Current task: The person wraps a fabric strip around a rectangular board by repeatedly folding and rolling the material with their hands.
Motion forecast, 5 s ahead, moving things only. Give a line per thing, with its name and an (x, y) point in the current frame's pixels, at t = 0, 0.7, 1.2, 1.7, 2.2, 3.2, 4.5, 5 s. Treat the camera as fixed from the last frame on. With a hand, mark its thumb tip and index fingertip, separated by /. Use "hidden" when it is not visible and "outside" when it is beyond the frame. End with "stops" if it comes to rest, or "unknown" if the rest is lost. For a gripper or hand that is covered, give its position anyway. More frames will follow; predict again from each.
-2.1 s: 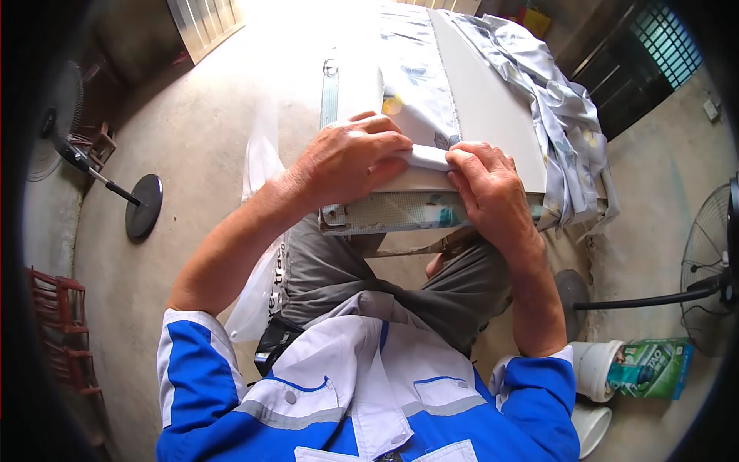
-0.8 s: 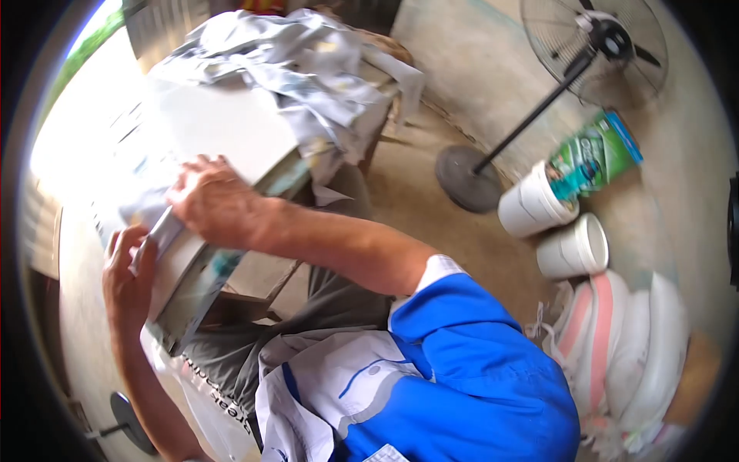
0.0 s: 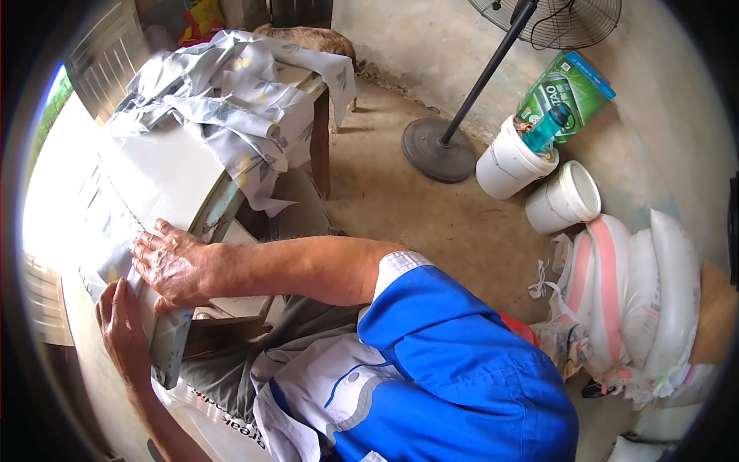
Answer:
pale floral fabric strip with rolled end: (125, 268) (135, 287) (143, 295) (140, 289) (157, 265) (137, 263) (131, 279) (128, 275)
left hand: (125, 297)/(121, 284) (147, 312)/(133, 302) (154, 321)/(138, 310) (153, 316)/(137, 308) (149, 299)/(137, 283) (148, 293)/(130, 261) (135, 307)/(126, 288) (123, 291)/(118, 281)
right hand: (159, 313)/(136, 260) (167, 296)/(142, 272) (167, 281)/(145, 274) (125, 251)/(112, 235) (114, 258)/(104, 233) (133, 250)/(123, 231) (146, 267)/(136, 257) (133, 257)/(126, 247)

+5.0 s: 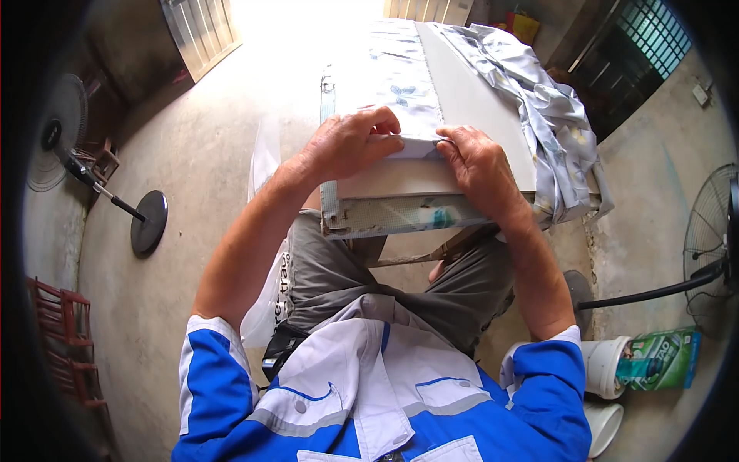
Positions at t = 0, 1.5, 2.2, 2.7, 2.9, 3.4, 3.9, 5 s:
pale floral fabric strip with rolled end: (416, 144) (420, 155) (416, 145) (416, 142) (418, 141) (423, 140) (433, 139) (434, 145)
left hand: (397, 145)/(393, 131) (398, 165)/(400, 156) (391, 149)/(389, 136) (395, 139)/(387, 133) (396, 139)/(387, 130) (407, 151)/(413, 140) (422, 145)/(412, 138) (437, 165)/(440, 152)
right hand: (442, 147)/(442, 133) (446, 176)/(442, 155) (447, 154)/(444, 139) (447, 149)/(447, 132) (446, 144)/(450, 130) (442, 146)/(443, 136) (455, 116)/(449, 106) (432, 111)/(427, 106)

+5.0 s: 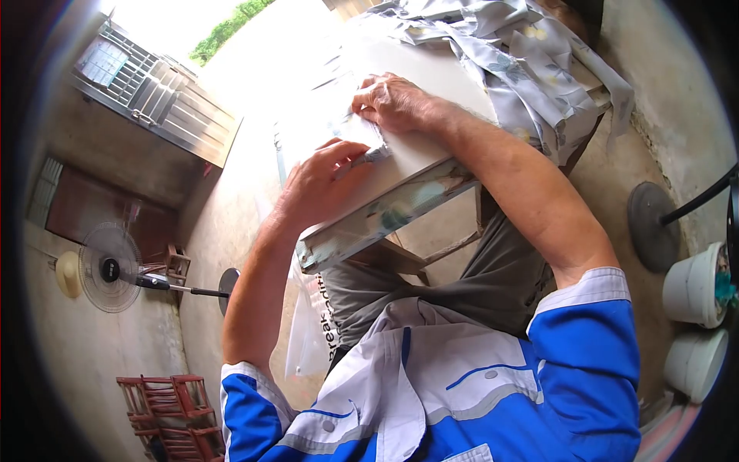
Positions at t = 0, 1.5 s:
left hand: (360, 170)/(365, 153) (364, 155)/(372, 140)

